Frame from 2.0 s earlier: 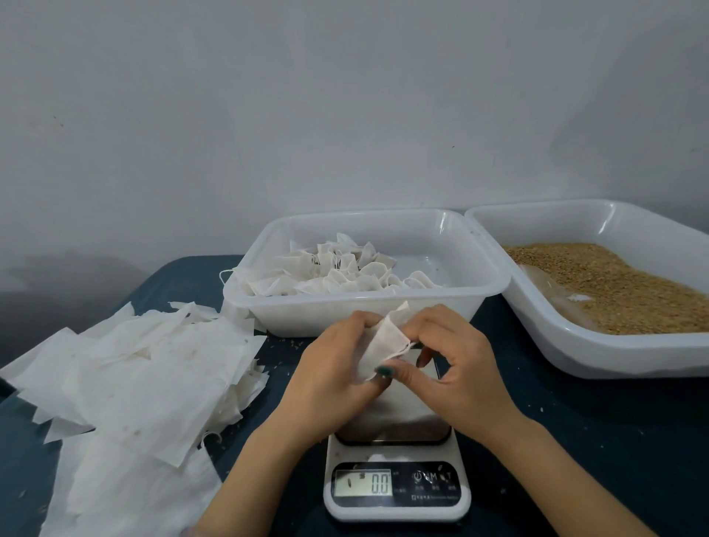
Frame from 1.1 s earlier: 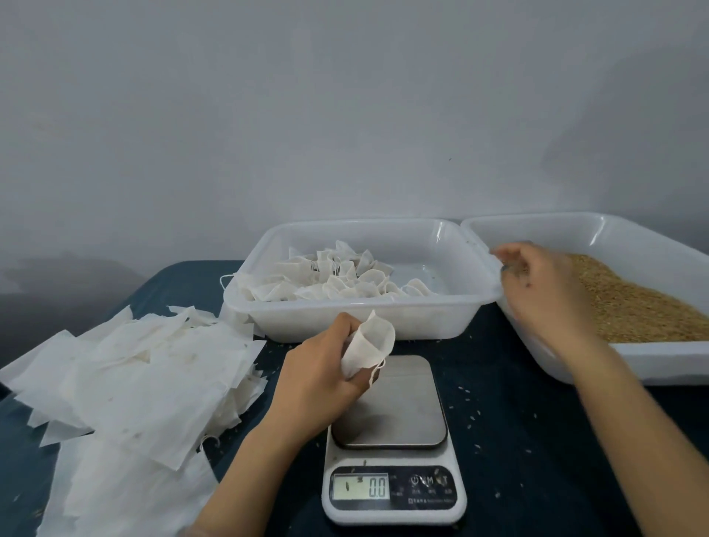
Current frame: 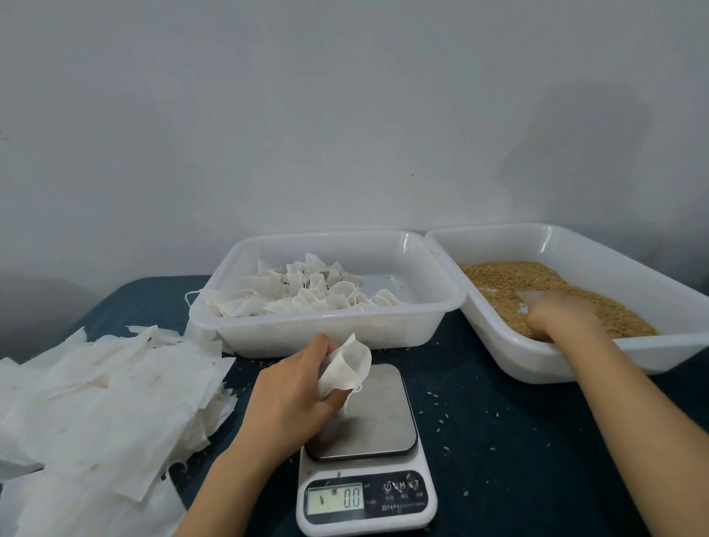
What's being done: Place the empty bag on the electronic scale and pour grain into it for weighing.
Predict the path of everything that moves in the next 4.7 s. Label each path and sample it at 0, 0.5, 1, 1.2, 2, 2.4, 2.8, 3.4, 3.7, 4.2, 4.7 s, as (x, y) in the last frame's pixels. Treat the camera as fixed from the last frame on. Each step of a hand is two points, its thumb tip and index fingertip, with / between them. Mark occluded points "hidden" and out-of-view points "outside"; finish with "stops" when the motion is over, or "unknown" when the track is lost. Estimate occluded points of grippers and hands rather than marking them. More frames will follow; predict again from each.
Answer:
white drawstring filter bag: (343, 370) (345, 371) (330, 362) (331, 358) (321, 354) (331, 366) (338, 375) (327, 366) (330, 367) stops
clear plastic scoop: (532, 300) (496, 301) (501, 284) (479, 259) (395, 320) (389, 320) (385, 315) (404, 291) (490, 267) (488, 294) (490, 268)
left hand: (350, 391)/(336, 367) (350, 392)/(338, 366) (353, 371)/(334, 356) (352, 368)/(334, 354) (329, 372)/(316, 350) (357, 379)/(339, 345) (368, 382)/(355, 350) (347, 376)/(343, 351) (348, 377)/(344, 349) (353, 381)/(349, 353) (350, 383)/(346, 356)
right hand: (542, 314)/(524, 296) (515, 312)/(521, 325) (495, 295)/(512, 318) (496, 275)/(495, 288) (447, 297)/(420, 287) (437, 282)/(408, 271) (439, 274)/(416, 263) (471, 297)/(453, 293) (511, 284)/(512, 295) (506, 309)/(501, 303) (504, 279)/(508, 297)

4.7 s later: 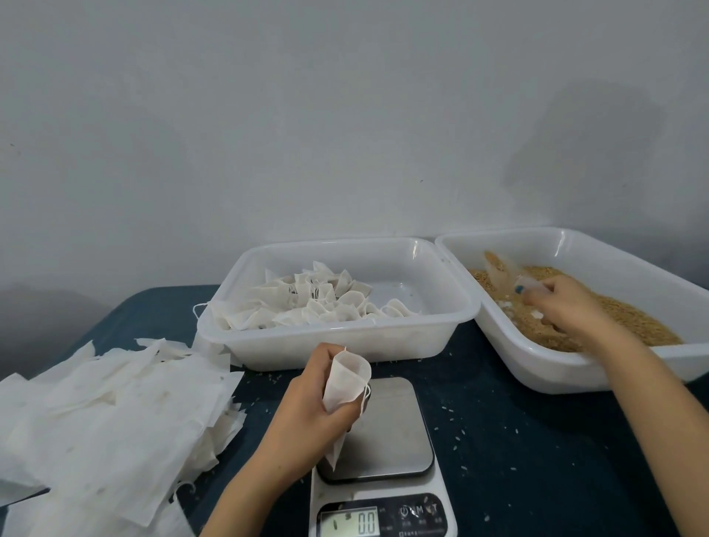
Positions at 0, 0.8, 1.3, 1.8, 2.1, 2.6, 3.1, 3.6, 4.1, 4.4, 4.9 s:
white drawstring filter bag: (345, 386) (339, 386) (344, 392) (336, 385) (316, 379) (321, 366) (364, 396) (356, 405) (356, 405) (356, 405) (375, 390)
clear plastic scoop: (504, 277) (404, 335) (399, 329) (399, 332) (458, 264) (512, 313) (523, 326) stops
left hand: (363, 401)/(359, 372) (362, 395)/(342, 364) (368, 398)/(351, 367) (356, 389)/(347, 366) (327, 354)/(338, 372) (325, 327)/(354, 339) (346, 354)/(362, 352) (323, 338)/(338, 345) (327, 343)/(333, 353) (327, 356)/(296, 379) (384, 334)/(367, 348)
right hand: (519, 288)/(524, 306) (465, 314)/(437, 295) (451, 286)/(427, 264) (463, 314)/(440, 298) (504, 291)/(494, 278) (525, 303)/(528, 308) (395, 362)/(381, 374) (408, 360)/(404, 381) (410, 360)/(406, 380) (410, 356)/(406, 378) (338, 409)/(350, 348)

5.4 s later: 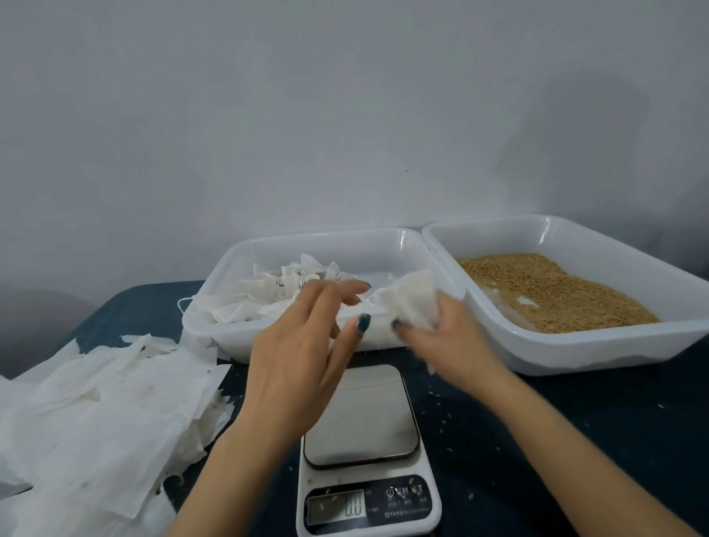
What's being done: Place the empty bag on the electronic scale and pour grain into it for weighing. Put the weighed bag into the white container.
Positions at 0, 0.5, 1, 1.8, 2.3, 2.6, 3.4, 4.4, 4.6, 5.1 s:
white drawstring filter bag: (414, 304) (510, 298) (511, 304) (459, 289) (356, 378) (355, 406) (346, 408) (355, 404) (355, 327) (378, 273)
left hand: (360, 308)/(367, 290) (331, 338)/(342, 331) (323, 344)/(341, 343) (348, 357)/(353, 342) (358, 372)/(352, 377) (342, 369)/(343, 380) (297, 357)/(299, 354) (351, 361)/(334, 385) (337, 300)/(349, 299) (372, 259)/(381, 257)
right hand: (386, 320)/(397, 314) (508, 308)/(532, 314) (515, 315)/(534, 314) (410, 290)/(428, 286) (339, 405)/(354, 371) (348, 388)/(354, 367) (410, 330)/(414, 370) (408, 334)/(409, 371) (404, 332)/(411, 371) (396, 340)/(400, 378)

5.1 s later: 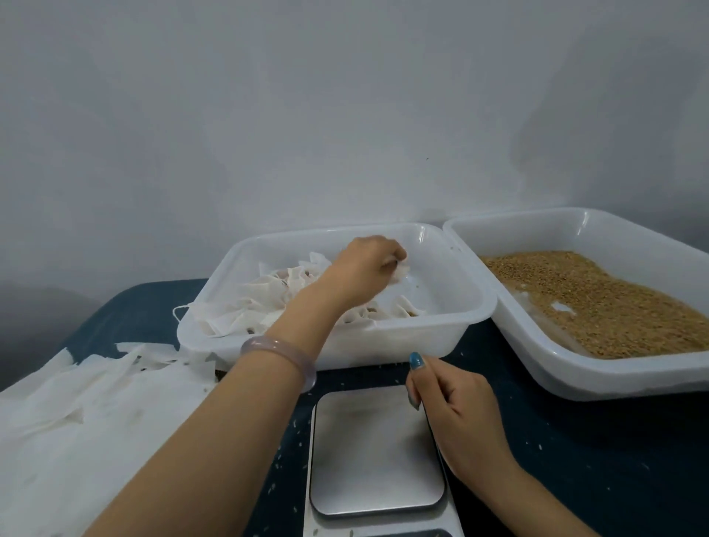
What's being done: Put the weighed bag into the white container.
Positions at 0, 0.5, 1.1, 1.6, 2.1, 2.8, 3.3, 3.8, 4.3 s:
white drawstring filter bag: (394, 277) hidden hidden (393, 296) stops
white drawstring filter bag: hidden hidden hidden hidden (148, 403) (335, 387) (342, 385) (340, 382) (356, 393)
left hand: (388, 261)/(398, 258) (413, 288)/(381, 312) (391, 285)/(392, 284) (256, 388)/(236, 375) (220, 367)/(215, 378) (297, 355)/(302, 363) (359, 379)/(326, 354) (356, 374)/(323, 352) (341, 368)/(331, 359)
right hand: (418, 364)/(422, 408) (415, 370)/(414, 406) (410, 372)/(415, 413) (413, 370)/(420, 416) (420, 375)/(422, 414) (368, 392)/(356, 380) (381, 384)/(400, 379) (388, 389)/(402, 380) (383, 382)/(368, 371)

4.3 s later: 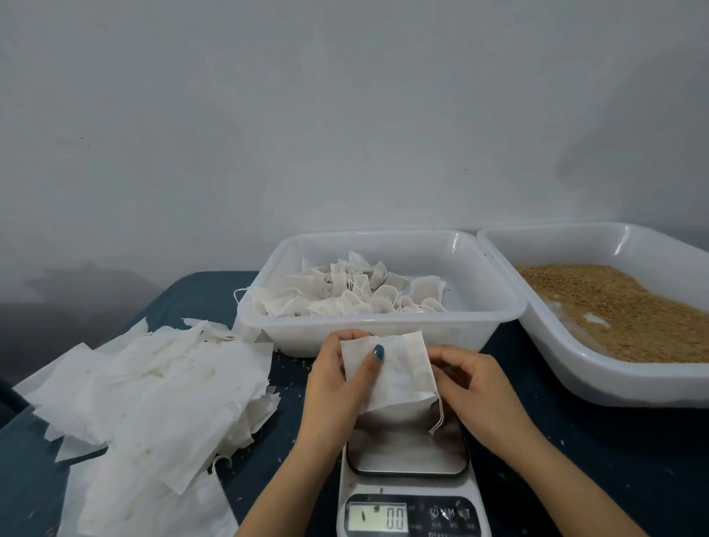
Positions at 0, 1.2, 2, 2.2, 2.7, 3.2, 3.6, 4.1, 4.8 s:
clear plastic scoop: (576, 328) (576, 328) (576, 328) (572, 324) (563, 314) (560, 299) (590, 324) (573, 304) (469, 301)
white drawstring filter bag: (391, 372) (390, 380) (391, 380) (388, 378) (395, 389) (390, 386) (390, 385) (388, 386) (371, 373)
left hand: (379, 349)/(371, 342) (405, 404)/(401, 357) (401, 405)/(389, 386) (397, 403)/(390, 381) (399, 407)/(393, 389) (396, 404)/(390, 389) (394, 402)/(388, 386) (396, 404)/(388, 386) (381, 395)/(375, 373)
right hand: (417, 365)/(403, 354) (403, 387)/(410, 383) (425, 372)/(413, 362) (513, 287)/(493, 278) (573, 324)/(585, 336) (573, 317)/(596, 327) (609, 323)/(633, 344) (589, 315)/(615, 340) (535, 315)/(513, 299)

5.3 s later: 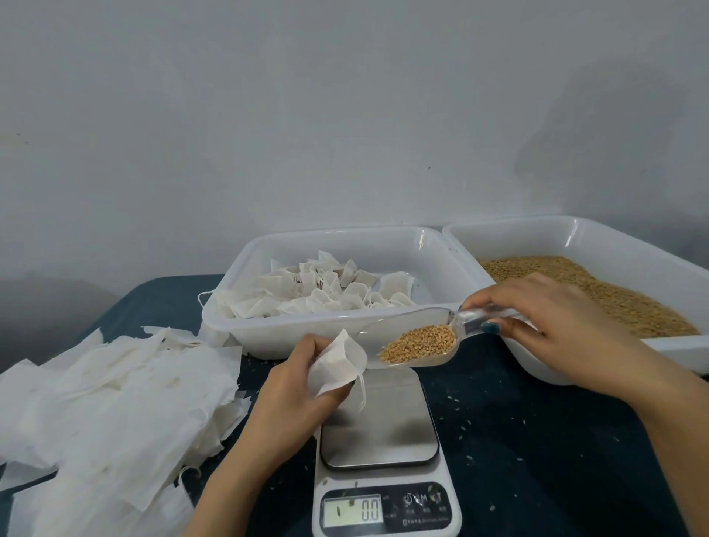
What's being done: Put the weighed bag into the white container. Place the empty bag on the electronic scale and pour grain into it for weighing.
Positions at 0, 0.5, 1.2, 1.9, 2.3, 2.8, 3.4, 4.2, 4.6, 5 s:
clear plastic scoop: (414, 338) (407, 330) (393, 320) (417, 284) (481, 257) (537, 311) stops
white drawstring filter bag: (337, 365) (347, 378) (343, 380) (314, 363) (309, 368) (343, 372) (364, 387) (360, 388) (365, 391) (370, 384)
left hand: (348, 383)/(338, 359) (370, 392)/(360, 360) (364, 385)/(358, 358) (332, 351)/(336, 368) (307, 330)/(335, 343) (347, 334)/(377, 349) (346, 340)/(356, 330) (329, 338)/(334, 334) (343, 347)/(335, 353) (376, 348)/(376, 341)
right hand: (486, 324)/(460, 309) (461, 288)/(430, 272) (461, 268)/(439, 253) (481, 286)/(461, 284) (526, 276)/(519, 283) (567, 319)/(580, 329) (413, 352)/(415, 344) (417, 371)/(422, 367) (418, 369)/(423, 366) (418, 366)/(427, 363)

